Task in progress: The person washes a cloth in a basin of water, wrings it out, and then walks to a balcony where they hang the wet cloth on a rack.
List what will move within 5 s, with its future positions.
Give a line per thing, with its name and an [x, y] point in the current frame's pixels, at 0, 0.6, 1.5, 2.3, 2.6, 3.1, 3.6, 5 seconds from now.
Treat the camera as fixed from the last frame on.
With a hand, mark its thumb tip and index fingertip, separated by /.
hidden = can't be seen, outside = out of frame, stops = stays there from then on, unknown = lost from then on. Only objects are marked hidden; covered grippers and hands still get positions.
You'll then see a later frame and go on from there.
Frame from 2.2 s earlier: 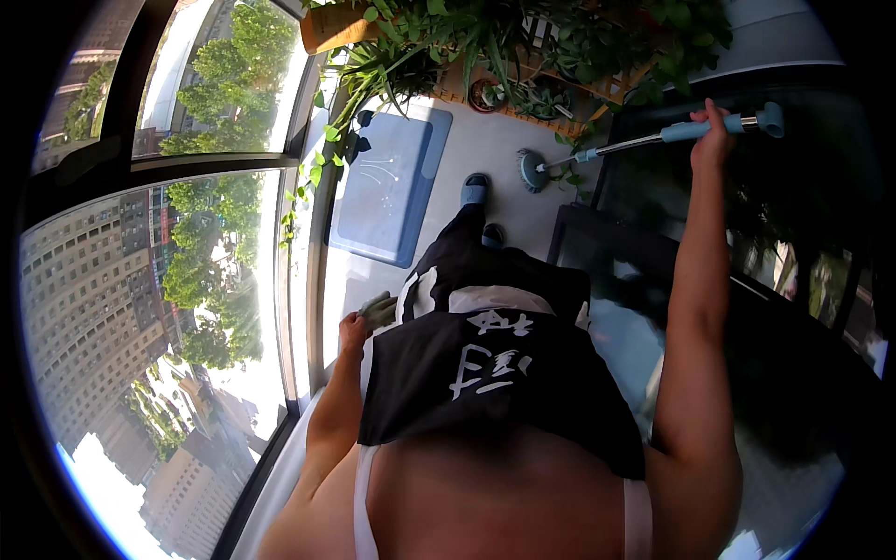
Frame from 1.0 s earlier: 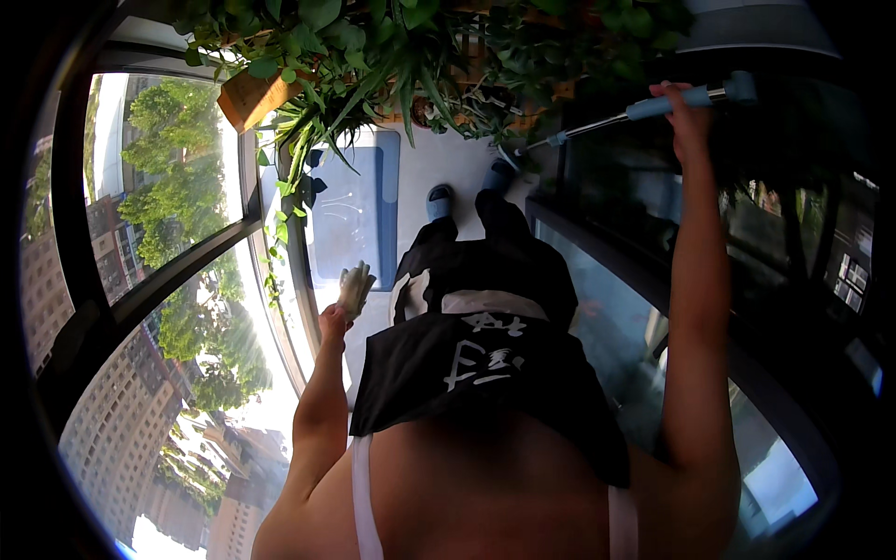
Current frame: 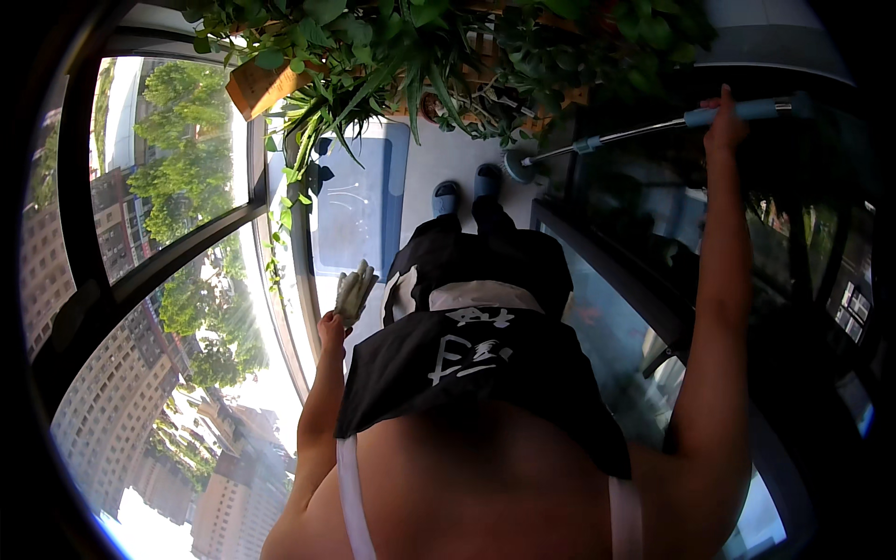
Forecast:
blue-handled spin mop: [641, 132] [684, 123] [670, 102] [664, 94] [662, 94] [657, 90] [661, 89] [694, 141]
pale green cloth: [354, 293] [393, 259] [432, 247] [440, 211] [414, 192] [391, 173] [404, 182] [472, 235]
left hand: [339, 312]/[343, 305] [370, 291]/[373, 285] [411, 285]/[415, 277] [414, 239]/[417, 236] [389, 209]/[393, 209] [366, 191]/[371, 191] [378, 196]/[382, 196] [452, 247]/[452, 242]
right hand: [722, 85]/[718, 98] [766, 71]/[764, 83] [730, 51]/[726, 58] [734, 49]/[734, 57] [729, 44]/[730, 50] [717, 33]/[716, 41] [723, 39]/[724, 46] [567, 191]/[562, 185]

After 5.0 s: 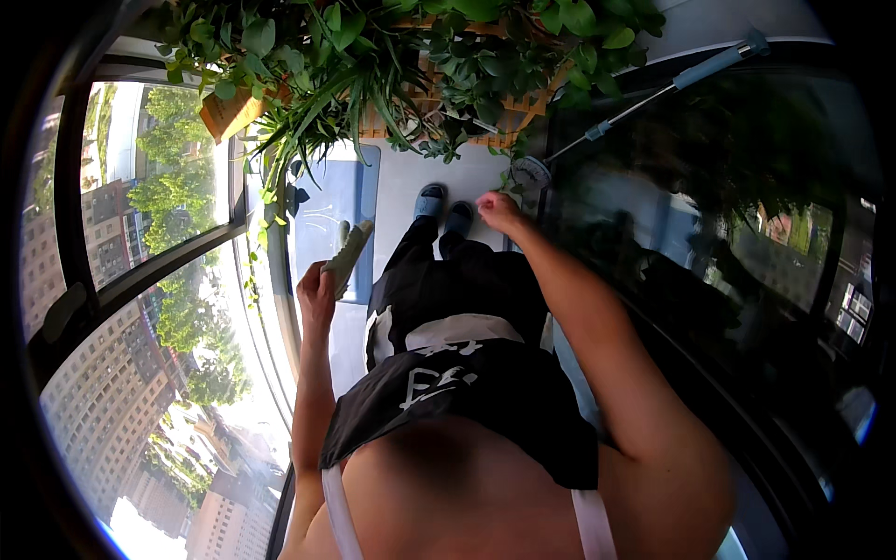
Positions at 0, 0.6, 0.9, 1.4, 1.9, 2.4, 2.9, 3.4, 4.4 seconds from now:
pale green cloth: [347, 258] [363, 395] [340, 469] [356, 546] [395, 529] [388, 534] [399, 535] [409, 556] outside
left hand: [324, 271]/[330, 266] [344, 404]/[341, 395] [342, 469]/[339, 462] [358, 544]/[358, 541] [401, 536]/[399, 532] [406, 537]/[402, 534] [422, 541]/[421, 536] outside outside
right hand: [477, 202]/[473, 196] [372, 372]/[370, 367] [348, 480]/[346, 478] [341, 549]/[339, 547] [369, 526]/[373, 521] [371, 534]/[378, 527] [372, 535]/[375, 530] [383, 559]/[380, 552] outside

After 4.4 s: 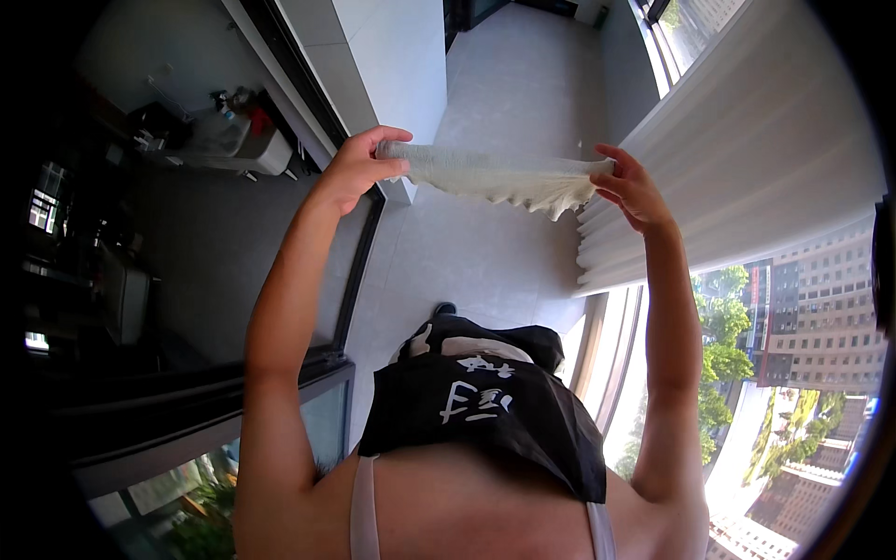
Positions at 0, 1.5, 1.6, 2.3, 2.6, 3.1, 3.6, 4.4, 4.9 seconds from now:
pale green cloth: [497, 176] [371, 133] [367, 135] [370, 145] [364, 142] [367, 155] [369, 150] [380, 157] [360, 172]
left hand: [405, 157]/[411, 136] [344, 80]/[345, 68] [347, 79]/[348, 67] [329, 96]/[333, 83] [319, 89]/[323, 75] [287, 110]/[288, 99] [272, 144]/[267, 138] [293, 161]/[296, 166] [281, 204]/[283, 205]
right hand: [596, 170]/[596, 147] [417, 191]/[422, 162] [415, 192]/[420, 165] [423, 192]/[444, 166] [436, 167]/[438, 161] [446, 159]/[454, 146] [470, 114]/[470, 110] [461, 121]/[472, 121] [448, 126]/[447, 127]

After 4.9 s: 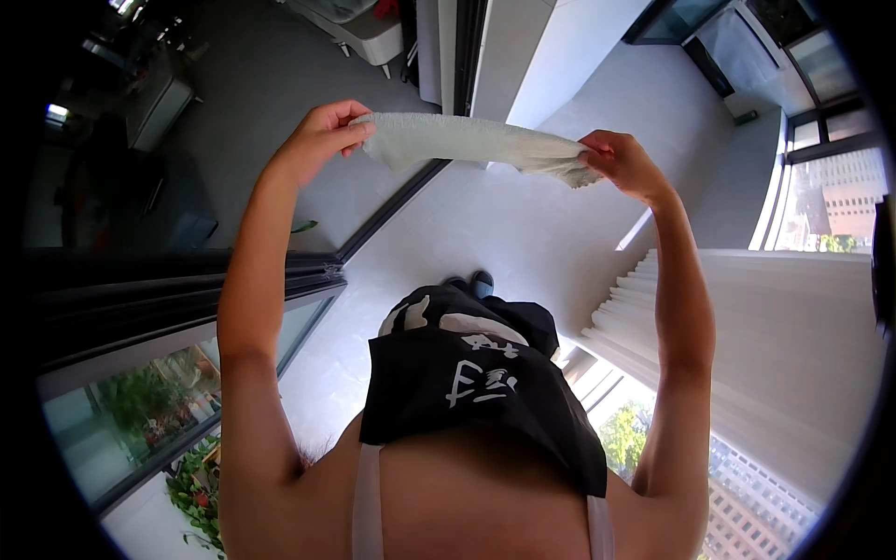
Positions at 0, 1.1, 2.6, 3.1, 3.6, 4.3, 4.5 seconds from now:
pale green cloth: [476, 143] [341, 178] [335, 181] [309, 189] [325, 153] [344, 153] [338, 155]
left hand: [374, 127]/[374, 127] [284, 179]/[289, 178] [319, 197]/[321, 191] [297, 196]/[297, 190] [304, 163]/[307, 158] [318, 160]/[321, 153] [313, 157]/[317, 154]
right hand: [583, 153]/[579, 150] [390, 129]/[394, 132] [356, 156]/[356, 157] [345, 159]/[347, 156] [353, 133]/[355, 135] [378, 141]/[375, 136] [369, 142]/[368, 138]

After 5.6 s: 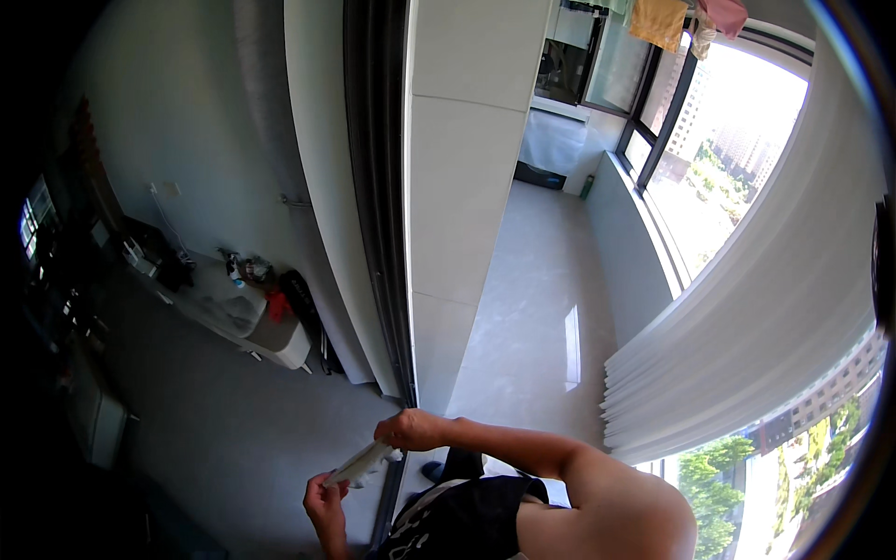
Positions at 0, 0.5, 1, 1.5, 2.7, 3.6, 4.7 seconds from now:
pale green cloth: [358, 465] [350, 461] [350, 462] [398, 449] [542, 324] [594, 192] [602, 157]
left hand: [331, 480]/[330, 474] [322, 479]/[317, 469] [327, 480]/[327, 473] [375, 457]/[375, 451] [510, 317]/[510, 316] [528, 208]/[525, 212] [572, 77]/[570, 75]
right hand: [387, 437]/[380, 434] [379, 435]/[369, 431] [382, 436]/[375, 434] [437, 430]/[435, 429] [564, 308]/[558, 308] [603, 186]/[598, 188] [611, 155]/[608, 157]

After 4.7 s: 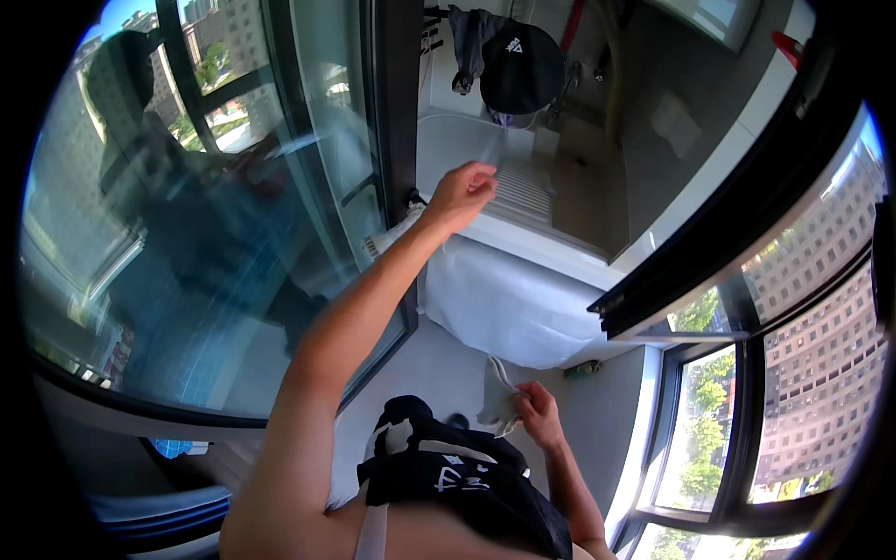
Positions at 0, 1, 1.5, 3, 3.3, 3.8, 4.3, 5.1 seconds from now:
pale green cloth: [498, 395] [503, 294] [500, 293] [524, 264] [538, 191] [533, 24] outside outside
black cap with white logo: [521, 67] [537, 46] [609, 49] [565, 67] [559, 121] [471, 154] [455, 168] [451, 156]
dark gray fabric piece: [470, 42] [470, 42] [470, 42] [555, 38] [573, 128] [521, 205] [524, 228] [508, 215]
left hand: [493, 185]/[494, 170] [557, 9]/[564, 7] [600, 15]/[602, 13] [573, 37]/[576, 36] [547, 95]/[549, 95] [498, 163]/[505, 164] [483, 163]/[493, 161] [469, 155]/[478, 154]
right hand: [519, 395]/[515, 392] [521, 290]/[518, 290] [522, 288]/[519, 287] [549, 258]/[545, 258] [574, 189]/[571, 185] outside outside outside

